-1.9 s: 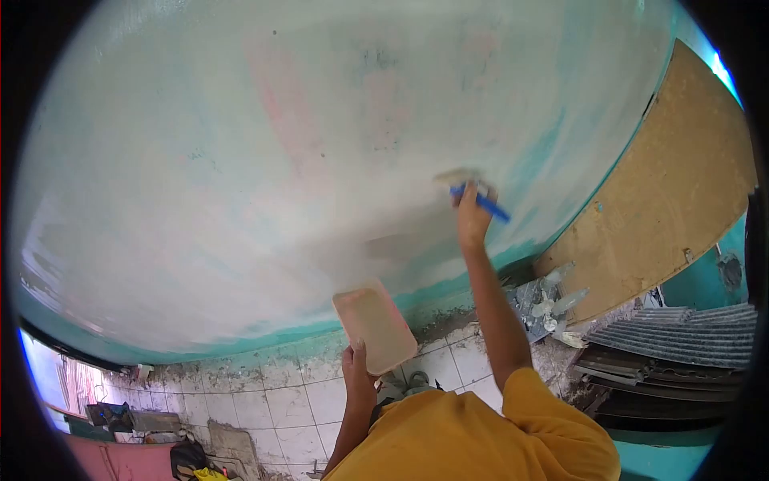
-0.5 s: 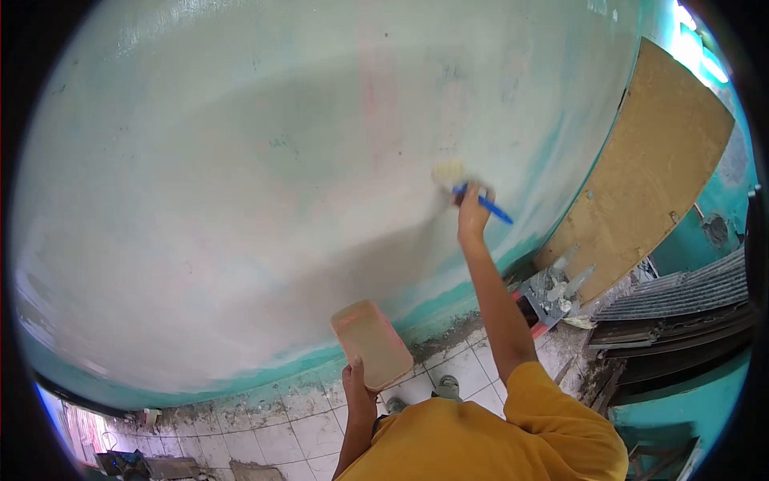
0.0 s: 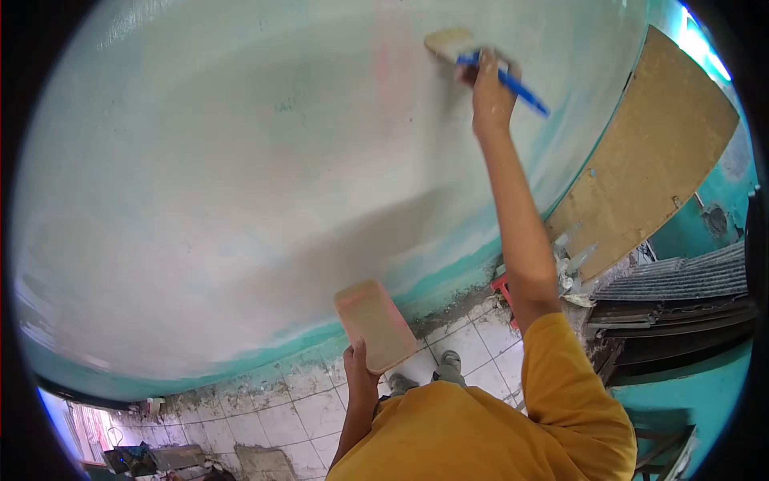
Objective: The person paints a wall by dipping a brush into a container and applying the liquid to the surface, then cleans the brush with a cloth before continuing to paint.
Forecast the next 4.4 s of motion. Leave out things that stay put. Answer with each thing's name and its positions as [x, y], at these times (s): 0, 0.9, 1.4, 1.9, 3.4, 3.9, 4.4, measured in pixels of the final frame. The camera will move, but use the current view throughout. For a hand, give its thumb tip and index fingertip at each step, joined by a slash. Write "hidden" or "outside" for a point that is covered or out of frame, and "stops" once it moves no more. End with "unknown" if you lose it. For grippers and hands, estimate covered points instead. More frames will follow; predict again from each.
blue-handled paintbrush: [484, 69] [408, 289] [373, 284] [370, 286] [363, 310] [371, 302] [385, 299]
pink rectangular plastic container: [375, 326] [361, 300] [372, 312] [378, 315] [367, 318] stops
left hand: [358, 341]/[366, 338] [354, 323]/[344, 317] [361, 339]/[357, 322] [361, 339]/[360, 325] [335, 338]/[354, 324] stops
right hand: [487, 59]/[490, 61] [385, 288]/[388, 277] [368, 286]/[370, 274] [363, 293]/[369, 278] [354, 316]/[367, 316] [366, 312]/[375, 303] [369, 305]/[377, 301]

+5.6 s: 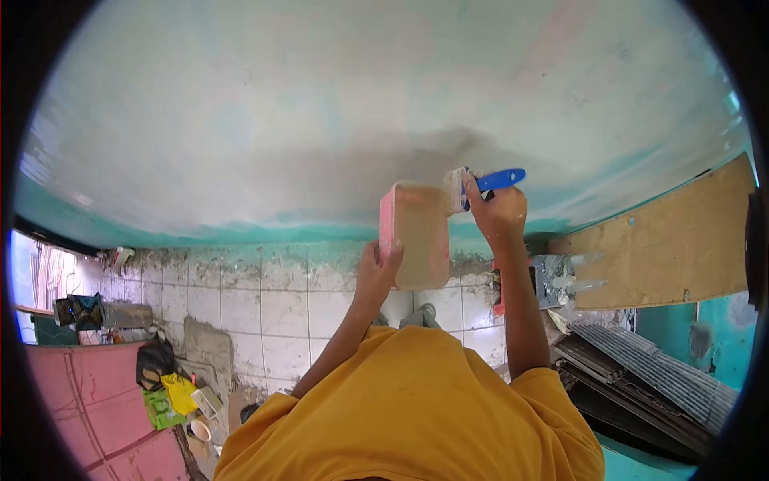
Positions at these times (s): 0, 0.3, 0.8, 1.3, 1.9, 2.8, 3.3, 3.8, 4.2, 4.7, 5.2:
blue-handled paintbrush: [481, 185] [486, 201] [486, 218] [487, 222] [574, 138] [642, 20] [510, 159] [640, 15] [507, 162] [609, 32] [514, 118]
pink rectangular plastic container: [416, 236] [417, 231] [416, 223] [414, 229] [417, 231] [395, 241] [396, 250] [407, 255] [397, 246] [343, 224] [324, 229]
left hand: [397, 244]/[386, 242] [396, 238]/[389, 240] [391, 230]/[389, 233] [394, 239]/[386, 239] [394, 243]/[390, 240] [371, 252]/[371, 250] [374, 259]/[372, 258] [386, 270]/[385, 267] [373, 259]/[378, 257] [313, 231]/[322, 233] [293, 234]/[304, 237]
right hand: [470, 179]/[481, 188] [479, 192]/[478, 196] [490, 210]/[485, 200] [494, 213]/[485, 207] [584, 134]/[585, 124] [644, 9]/[636, 8] [518, 147]/[515, 146] [646, 3]/[646, 0] [515, 150]/[524, 148] [621, 26]/[622, 28] [518, 104]/[526, 105]

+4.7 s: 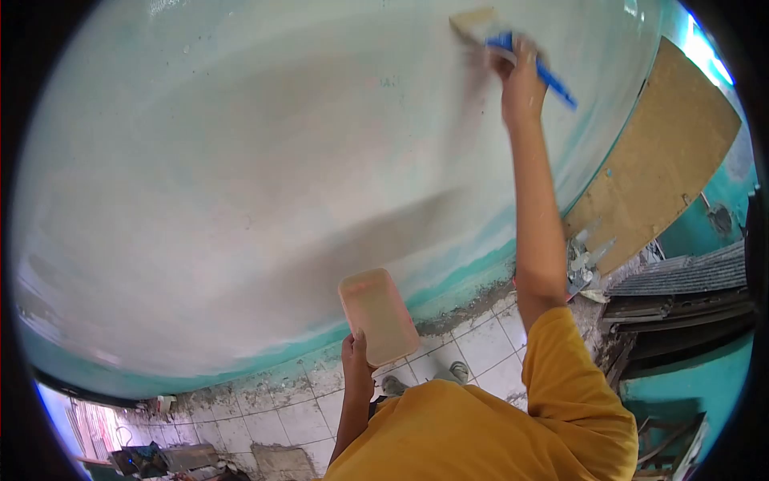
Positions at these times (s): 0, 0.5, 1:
blue-handled paintbrush: [513, 53] [474, 165] [459, 200]
pink rectangular plastic container: [379, 316] [365, 327] [372, 332]
left hand: [358, 333]/[364, 330] [342, 341]/[350, 339] [349, 348]/[359, 346]
right hand: [520, 42]/[520, 39] [472, 153]/[478, 148] [464, 189]/[472, 183]

